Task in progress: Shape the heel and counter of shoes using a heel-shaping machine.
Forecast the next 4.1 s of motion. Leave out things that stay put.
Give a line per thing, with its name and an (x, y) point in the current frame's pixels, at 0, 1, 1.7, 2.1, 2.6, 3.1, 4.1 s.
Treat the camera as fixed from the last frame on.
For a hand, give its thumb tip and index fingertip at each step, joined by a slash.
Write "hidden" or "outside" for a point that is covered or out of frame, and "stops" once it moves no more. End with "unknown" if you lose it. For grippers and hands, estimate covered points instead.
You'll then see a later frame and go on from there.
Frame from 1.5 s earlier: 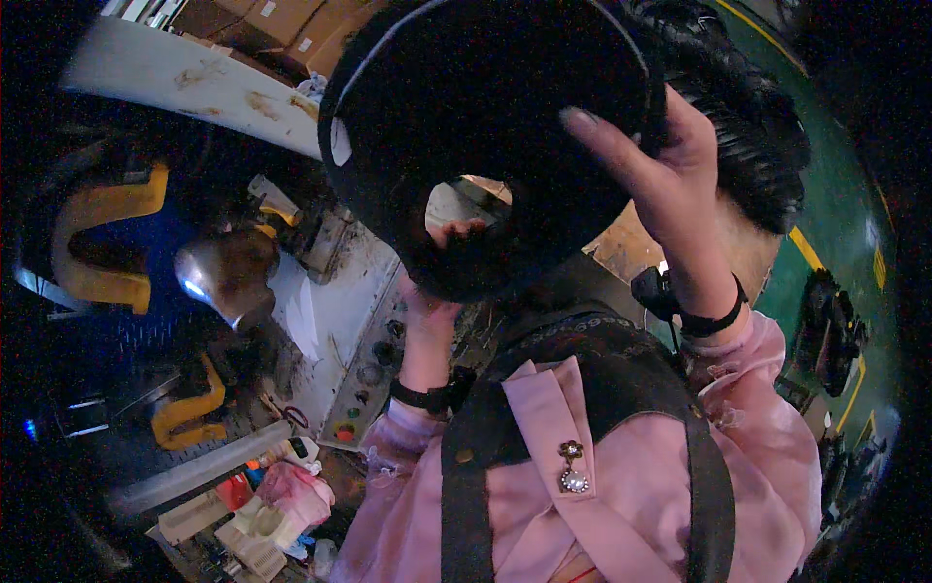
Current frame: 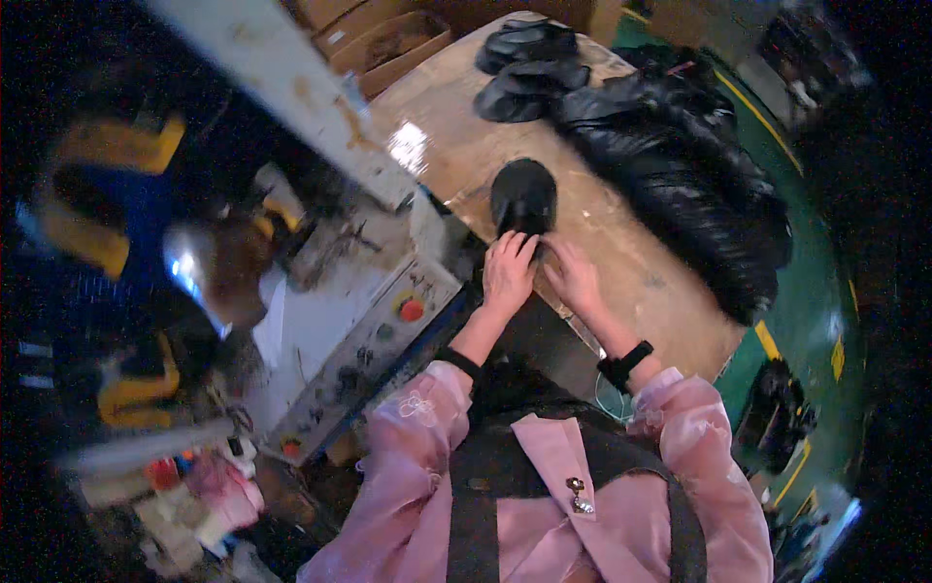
black leather shoe upper: (523, 201) (541, 196) stops
black leather shoe upper: hidden (292, 554) (265, 552) (321, 539) (314, 471) (238, 365) (264, 312)
left hand: (533, 263)/(533, 246) (369, 534)/(364, 526) (282, 545)/(277, 540) (307, 529)/(308, 519) (366, 498)/(360, 475) (200, 337)/(203, 319) (132, 211)/(193, 191)
right hand: (550, 265)/(549, 246) (546, 230)/(550, 214) (347, 402)/(334, 392) (330, 530)/(317, 517) (371, 505)/(375, 475) (268, 276)/(282, 266) (352, 243)/(345, 253)

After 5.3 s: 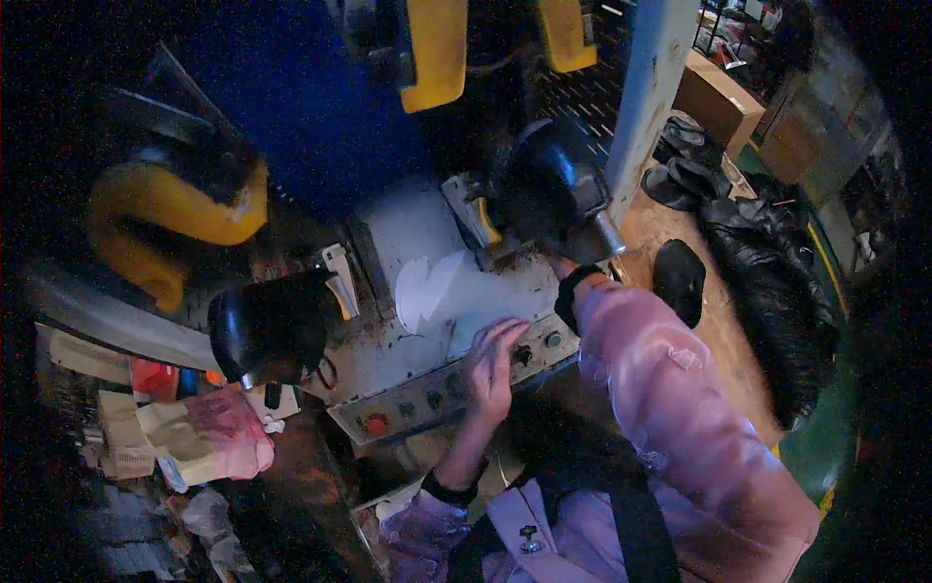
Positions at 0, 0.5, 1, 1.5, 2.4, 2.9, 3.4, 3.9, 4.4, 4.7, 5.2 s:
black leather shoe upper: (269, 329) (269, 329) (269, 329) (303, 381) (704, 317) (689, 270) (678, 273) stops
left hand: (502, 343)/(523, 324) (504, 368)/(522, 365) (278, 419)/(267, 407) (298, 443)/(274, 418) (677, 377)/(687, 366) (685, 321)/(693, 311) (550, 457)/(547, 449) (354, 563)/(349, 556) (285, 568)/(276, 558) (290, 569)/(286, 562) (287, 563)/(281, 554)

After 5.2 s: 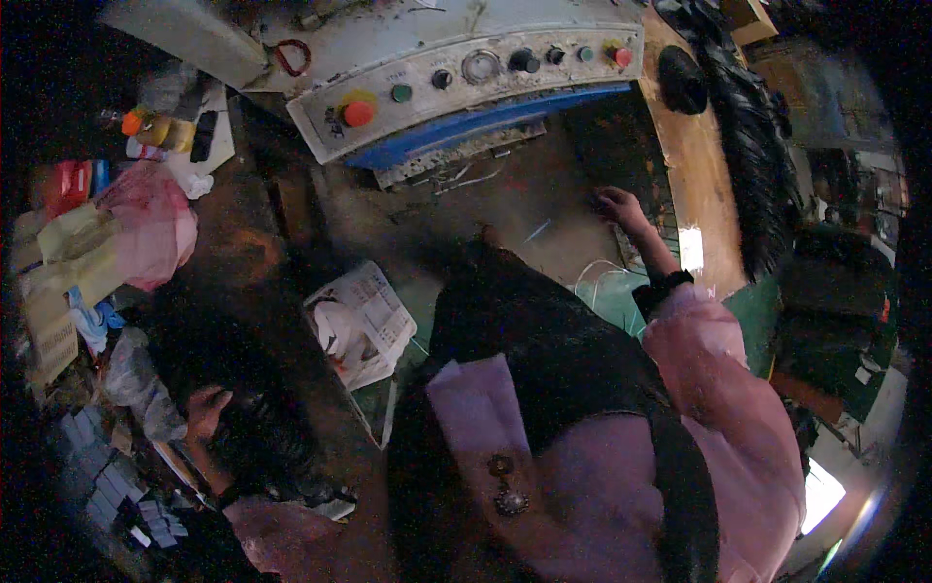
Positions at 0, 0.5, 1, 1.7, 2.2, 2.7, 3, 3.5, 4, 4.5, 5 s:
black leather shoe upper: (218, 372) (333, 234) outside outside outside outside outside outside outside outside outside
left hand: (223, 397)/(214, 385) (305, 282)/(301, 255) unknown
right hand: (597, 197)/(594, 191) (419, 182)/(399, 128) unknown

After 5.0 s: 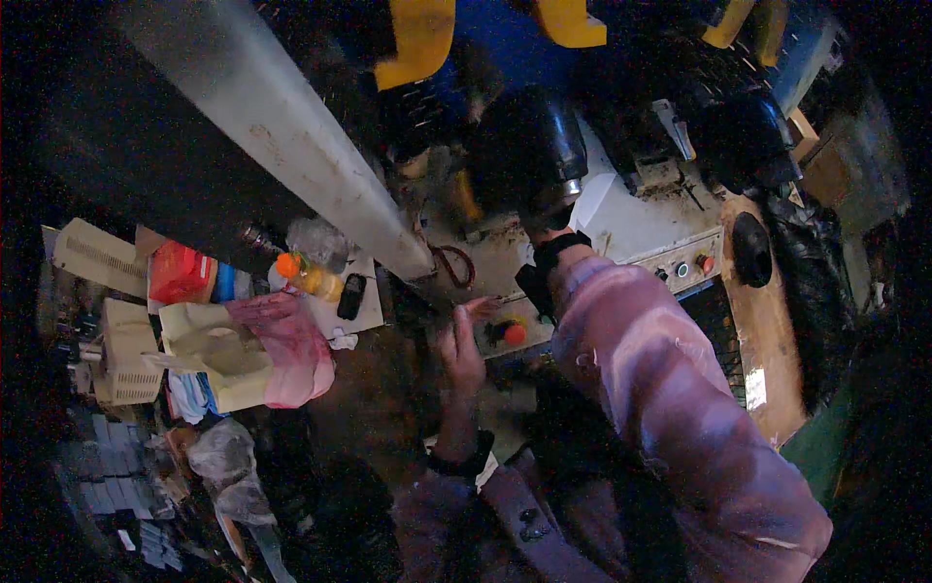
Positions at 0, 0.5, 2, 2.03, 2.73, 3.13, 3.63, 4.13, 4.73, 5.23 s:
black leather shoe upper: (743, 141) (743, 141) (801, 280) (795, 282) (770, 248) (755, 242) stops
black leather shoe upper: (527, 150) (502, 97) hidden hidden hidden hidden hidden hidden hidden hidden
left hand: (456, 307)/(484, 298) (452, 329)/(469, 319) (800, 303)/(816, 273) (798, 303)/(813, 276) (761, 291)/(766, 287) (757, 282)/(763, 269) (760, 287)/(770, 273) (731, 301)/(735, 294) (603, 444)/(596, 436) (358, 514)/(349, 508)
right hand: (542, 172)/(537, 161) (524, 138)/(523, 125) (817, 261)/(803, 258) (813, 269)/(800, 266) (798, 310)/(791, 306) (736, 399)/(757, 389) (732, 395)/(757, 387) (732, 395)/(755, 387) (740, 382)/(747, 377) (635, 332)/(632, 325)

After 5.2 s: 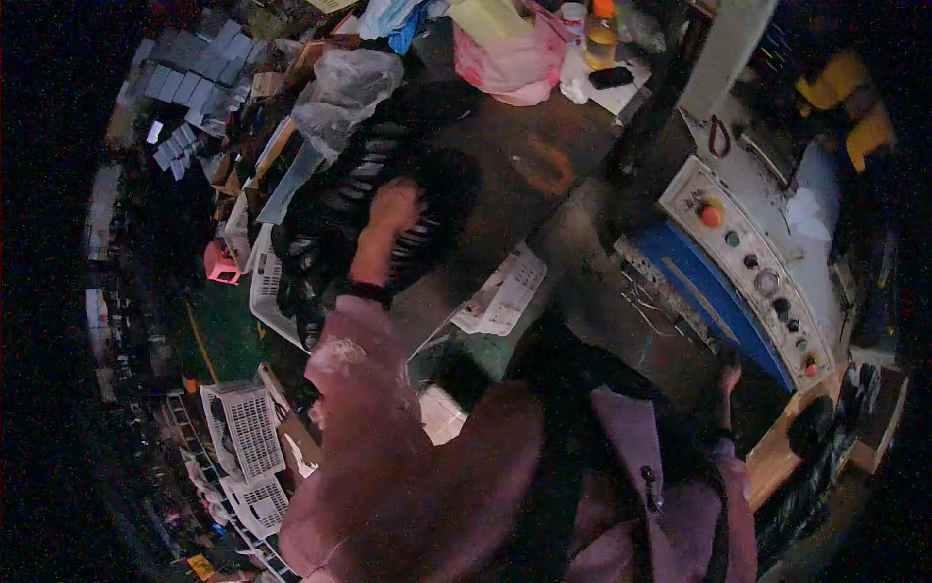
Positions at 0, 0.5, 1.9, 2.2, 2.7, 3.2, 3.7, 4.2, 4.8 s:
black leather shoe upper: (437, 187) (521, 94) hidden hidden hidden hidden (884, 304) (890, 273) (883, 260)
left hand: (425, 203)/(423, 193) (517, 173)/(513, 172) unknown
right hand: (724, 349)/(726, 344) (608, 214)/(615, 181) unknown

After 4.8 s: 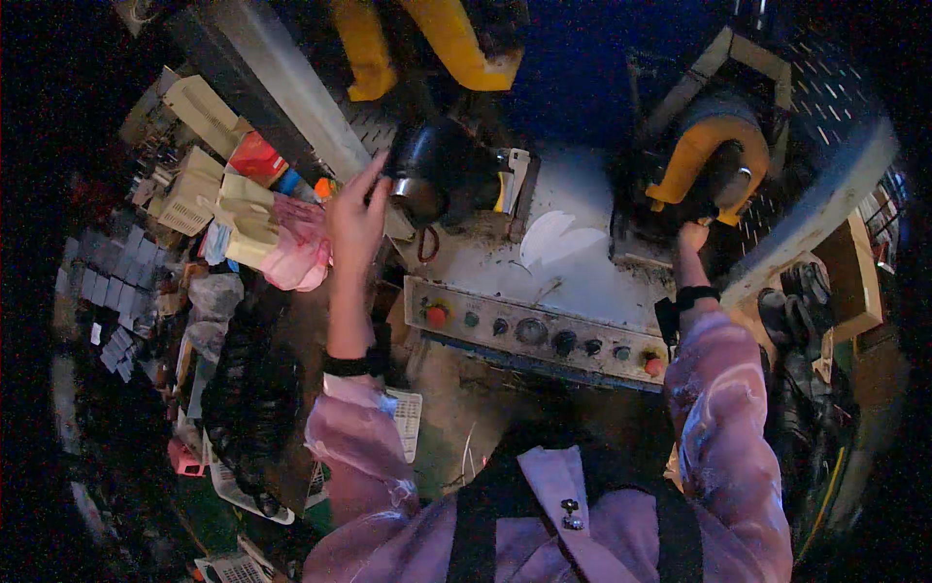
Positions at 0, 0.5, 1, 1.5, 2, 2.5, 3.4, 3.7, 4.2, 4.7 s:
black leather shoe upper: (441, 171) (564, 411) (750, 413) (756, 381) (740, 376) stops
black leather shoe upper: hidden hidden hidden hidden hidden (267, 379) (334, 395) (413, 344) (444, 192) (458, 211)
left hand: (383, 179)/(379, 150) (542, 447)/(576, 442) (686, 454)/(698, 453) (729, 422)/(738, 416) (599, 446)/(603, 438) (287, 396)/(281, 385) (332, 392)/(341, 377) (394, 367)/(398, 347) (405, 108)/(416, 106) (424, 71)/(472, 115)
right hand: (681, 211)/(692, 210) (593, 366)/(573, 361) (743, 444)/(744, 432) (754, 410)/(764, 401) (750, 384)/(757, 372) (626, 343)/(630, 325) (338, 404)/(351, 398) (431, 381)/(444, 360) (479, 102)/(479, 106) (497, 129)/(493, 135)

